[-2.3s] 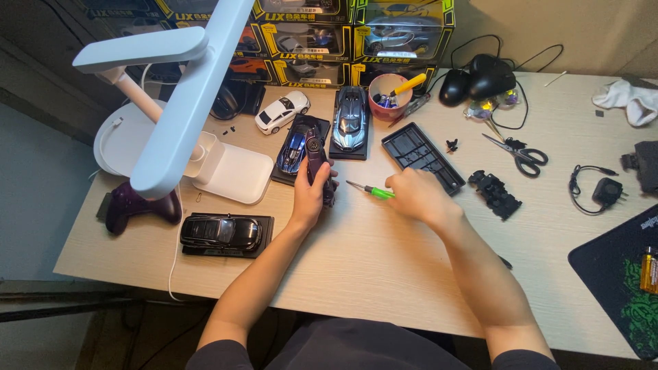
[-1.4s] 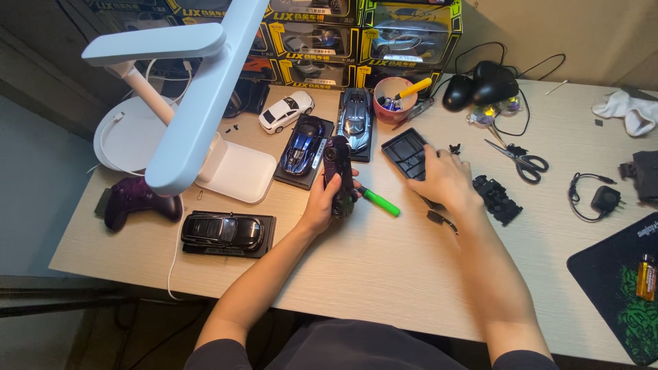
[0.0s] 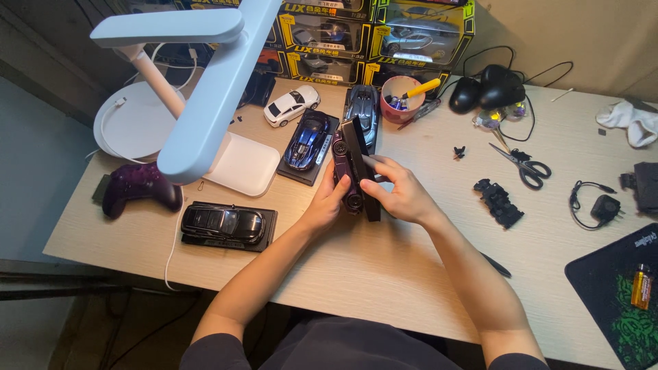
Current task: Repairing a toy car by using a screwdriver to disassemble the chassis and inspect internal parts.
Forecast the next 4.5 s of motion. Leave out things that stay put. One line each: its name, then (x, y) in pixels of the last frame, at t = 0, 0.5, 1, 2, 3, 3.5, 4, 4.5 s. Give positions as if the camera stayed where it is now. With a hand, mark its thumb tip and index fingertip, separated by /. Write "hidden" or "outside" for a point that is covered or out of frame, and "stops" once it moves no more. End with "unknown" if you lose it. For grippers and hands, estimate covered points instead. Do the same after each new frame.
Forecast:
left hand: (346, 175)/(340, 148) (348, 176)/(342, 149) (347, 175)/(340, 149) (351, 175)/(342, 146) (355, 178)/(339, 140) (352, 182)/(334, 142) stops
right hand: (362, 184)/(358, 156) (363, 182)/(360, 157) (362, 181)/(358, 159) (362, 185)/(360, 161) (359, 196)/(355, 159) stops

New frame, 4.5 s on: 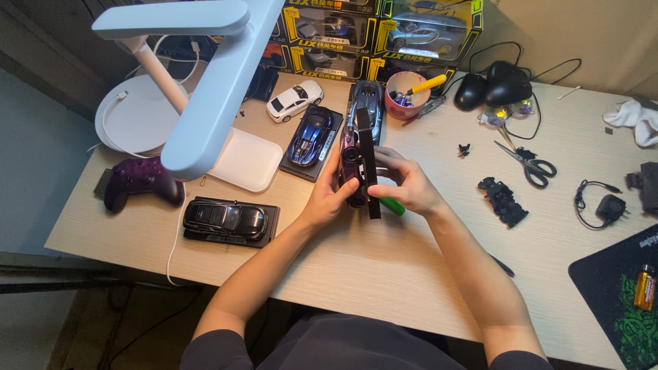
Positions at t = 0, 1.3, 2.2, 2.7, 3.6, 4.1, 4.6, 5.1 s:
black plastic display base: (369, 163) (368, 180) (377, 192) (376, 190) (375, 188) (371, 186) stops
small black screw: (462, 151) hidden (464, 147) (470, 128) (453, 140) (380, 178) (362, 187) (365, 190)
left hand: (355, 180)/(338, 141) (359, 180)/(374, 173) (364, 190)/(387, 180) (364, 187)/(388, 179) (360, 182)/(393, 181) (351, 178)/(383, 178) (347, 181)/(376, 180) (346, 177)/(377, 180)
right hand: (366, 191)/(363, 150) (422, 143)/(425, 131) (468, 149)/(468, 147) (475, 130)/(474, 124) (456, 144)/(459, 141) (385, 180)/(387, 182) (364, 192)/(368, 192) (366, 194)/(370, 195)

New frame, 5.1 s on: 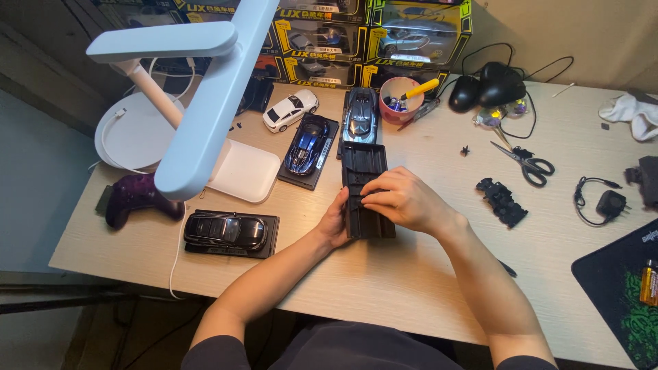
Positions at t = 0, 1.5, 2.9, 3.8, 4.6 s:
left hand: (343, 186)/(375, 187) (356, 194)/(376, 197) (349, 193)/(373, 196) stops

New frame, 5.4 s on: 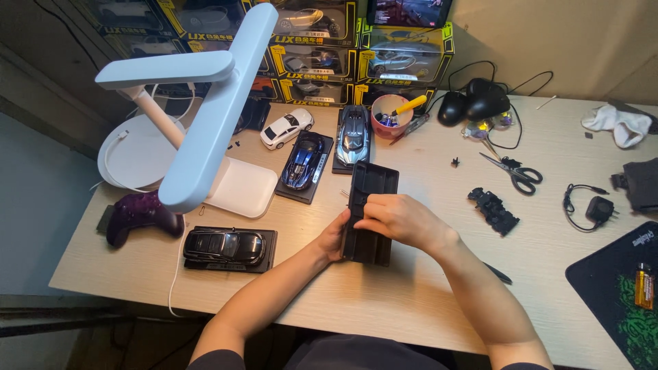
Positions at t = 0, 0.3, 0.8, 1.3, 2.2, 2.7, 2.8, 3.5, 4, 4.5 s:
left hand: (347, 208)/(376, 213) (347, 209)/(376, 212) (349, 211)/(377, 214) (350, 212)/(377, 213) (352, 207)/(369, 202) (353, 215)/(375, 212) (354, 215)/(376, 210) (361, 211)/(365, 208) (355, 208)/(372, 208) (344, 211)/(374, 213)
right hand: (357, 221)/(372, 219) (358, 217)/(369, 217) (365, 222)/(359, 216) (365, 229)/(363, 221) (357, 213)/(378, 227) (365, 228)/(370, 220) (366, 231)/(371, 223) (364, 217)/(380, 226) (371, 222)/(368, 219) (361, 229)/(365, 222)

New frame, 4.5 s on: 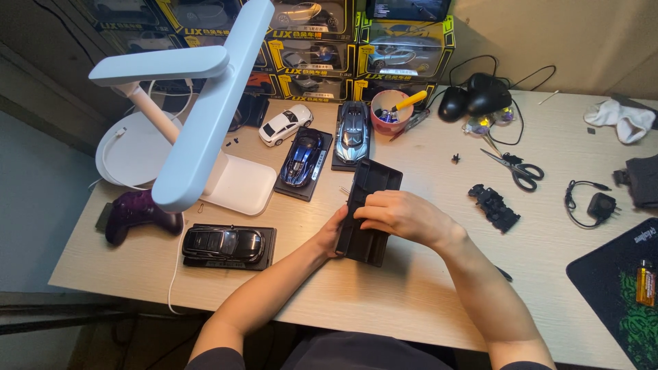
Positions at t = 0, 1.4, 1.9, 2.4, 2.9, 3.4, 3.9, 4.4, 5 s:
black plastic display base: (369, 212) (363, 207) (310, 182) (328, 188) (376, 226) (375, 225) stops
small black screw: hidden (356, 220) (306, 196) (323, 202) hidden hidden hidden hidden hidden
small black screw: (455, 157) (455, 157) (455, 157) (455, 157) (451, 151) (461, 143) (460, 148) (436, 160) (402, 196)
left hand: (342, 208)/(373, 210) (337, 201)/(381, 200) (273, 189)/(323, 168) (296, 182)/(349, 179) (347, 210)/(389, 217) (347, 206)/(390, 217) (348, 206)/(389, 214) (348, 203)/(389, 212) (341, 202)/(385, 213)
right hand: (359, 226)/(364, 219) (403, 196)/(400, 187) (391, 190)/(387, 183) (458, 162)/(455, 144) (451, 157)/(447, 154) (457, 145)/(455, 137) (458, 150)/(457, 143) (437, 168)/(431, 172) (399, 202)/(393, 198)

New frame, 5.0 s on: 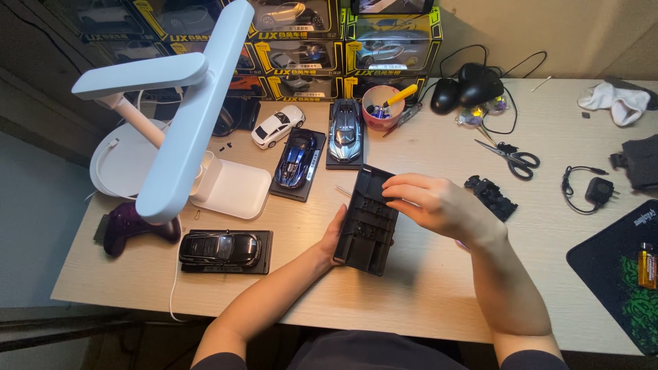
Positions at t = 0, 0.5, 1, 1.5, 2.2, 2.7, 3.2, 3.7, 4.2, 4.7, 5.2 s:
black plastic display base: (368, 220) (365, 215) (362, 211) (361, 208) (361, 207) (362, 207) (365, 210) (370, 213) stops
small black screw: (388, 195) (386, 200) (371, 197) (364, 193) (363, 193) (365, 196) (368, 198) (371, 198) hidden hidden hidden
left hand: (337, 201)/(381, 210) (331, 199)/(378, 202) (330, 202)/(378, 202) (331, 200)/(375, 199) (330, 199)/(372, 198) (331, 199)/(372, 199) (335, 200)/(373, 202) (305, 207)/(341, 208) (302, 215)/(338, 215) (300, 219)/(336, 219) (298, 221)/(334, 221)
right hand: (391, 200)/(385, 196) (392, 204)/(401, 205) (375, 201)/(379, 202) (368, 195)/(371, 197) (365, 198)/(371, 199) (367, 197)/(373, 200) (371, 202)/(371, 198) (370, 201)/(374, 196) (380, 207)/(377, 203) (375, 203)/(378, 202) (369, 202)/(381, 202)

